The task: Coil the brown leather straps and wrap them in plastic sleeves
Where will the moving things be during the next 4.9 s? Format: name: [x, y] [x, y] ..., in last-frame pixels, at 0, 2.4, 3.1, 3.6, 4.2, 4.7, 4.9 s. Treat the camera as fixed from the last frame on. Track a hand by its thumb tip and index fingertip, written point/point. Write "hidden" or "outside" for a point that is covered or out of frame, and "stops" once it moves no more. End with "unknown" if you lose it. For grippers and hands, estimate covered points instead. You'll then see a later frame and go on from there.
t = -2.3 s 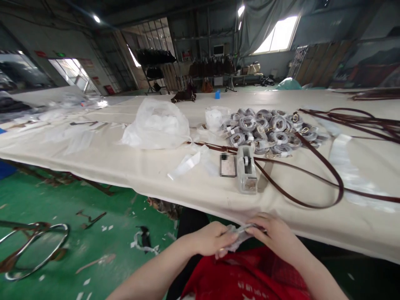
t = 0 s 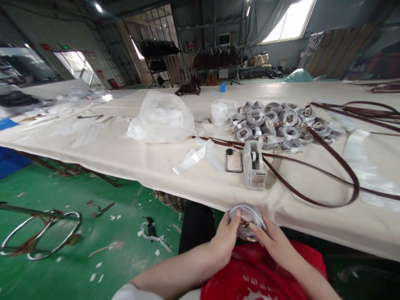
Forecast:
coiled strap in plastic sleeve: [247, 222] [254, 244] [259, 260] [264, 264] [264, 264] [258, 254] [263, 248]
left hand: [240, 211]/[243, 212] [253, 246]/[254, 238] [257, 248]/[259, 242] [261, 252]/[265, 245] [260, 252]/[265, 248] [256, 243]/[258, 250] [256, 244]/[258, 251]

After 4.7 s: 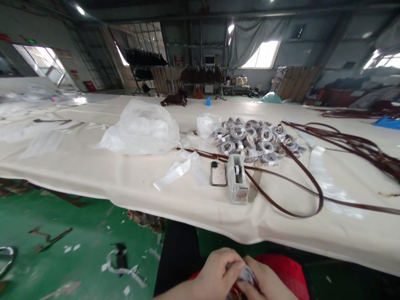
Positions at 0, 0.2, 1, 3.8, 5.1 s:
coiled strap in plastic sleeve: [244, 279] [249, 271] [246, 270] [239, 281] [241, 295]
left hand: [242, 266]/[244, 274] [242, 267]/[244, 274] [240, 269]/[242, 273] [238, 252]/[241, 266] [242, 258]/[235, 275]
right hand: [242, 284]/[243, 281] [261, 213]/[259, 218] [252, 195]/[249, 190] unknown

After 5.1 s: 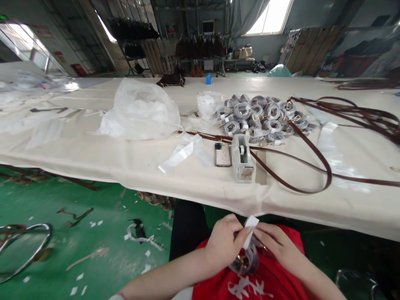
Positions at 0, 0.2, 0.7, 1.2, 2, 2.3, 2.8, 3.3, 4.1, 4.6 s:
coiled strap in plastic sleeve: [246, 257] [248, 258] [246, 260] [253, 262] [253, 258] [240, 250] [237, 252] [237, 251] [219, 217] [223, 217]
white paper strip: [250, 229] [250, 232] [252, 239] [256, 240] [253, 247] [243, 239] [237, 234] [239, 229] [218, 212] [221, 211]
left hand: [246, 228]/[240, 242] [246, 233]/[244, 245] [250, 243]/[247, 251] [254, 255]/[245, 263] [255, 268]/[247, 269] [244, 241]/[252, 239] [243, 234]/[247, 231] [242, 230]/[244, 230] [219, 205]/[224, 201] unknown
right hand: [253, 230]/[247, 236] [250, 234]/[251, 246] [253, 237]/[252, 245] [255, 245]/[257, 251] [255, 246]/[263, 248] [254, 240]/[242, 237] [250, 244]/[238, 233] [247, 243]/[236, 233] [259, 166]/[256, 162] [248, 168]/[248, 170]

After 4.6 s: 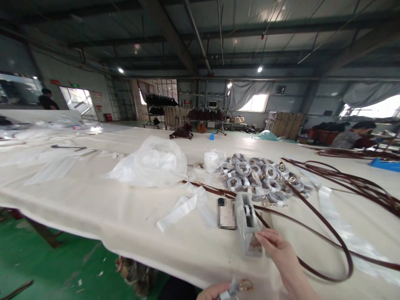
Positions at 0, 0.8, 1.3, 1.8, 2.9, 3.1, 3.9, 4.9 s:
white paper strip: outside outside outside outside [236, 298] [236, 298] outside outside
piece of clear tape: [254, 233] [256, 297] outside hidden hidden hidden hidden hidden
right hand: [258, 235]/[258, 238] outside outside outside outside outside outside outside

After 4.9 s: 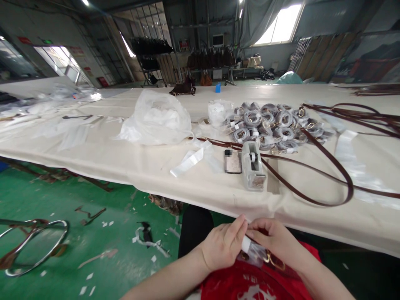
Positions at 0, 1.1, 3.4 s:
left hand: [235, 241]/[245, 223] [241, 240]/[243, 231] [188, 163]/[185, 163]
right hand: [245, 232]/[246, 239] [252, 245]/[242, 236] unknown

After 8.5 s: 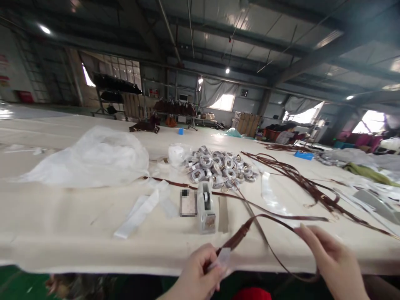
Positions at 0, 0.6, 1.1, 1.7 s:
brown leather strap: [269, 217] [269, 244] [269, 239] [263, 252]
clear plastic sleeve: [222, 260] outside outside outside
left hand: [228, 269]/[218, 277] outside unknown
right hand: [293, 230]/[293, 234] [239, 248]/[234, 261] [233, 252]/[240, 266] [219, 275]/[227, 282]

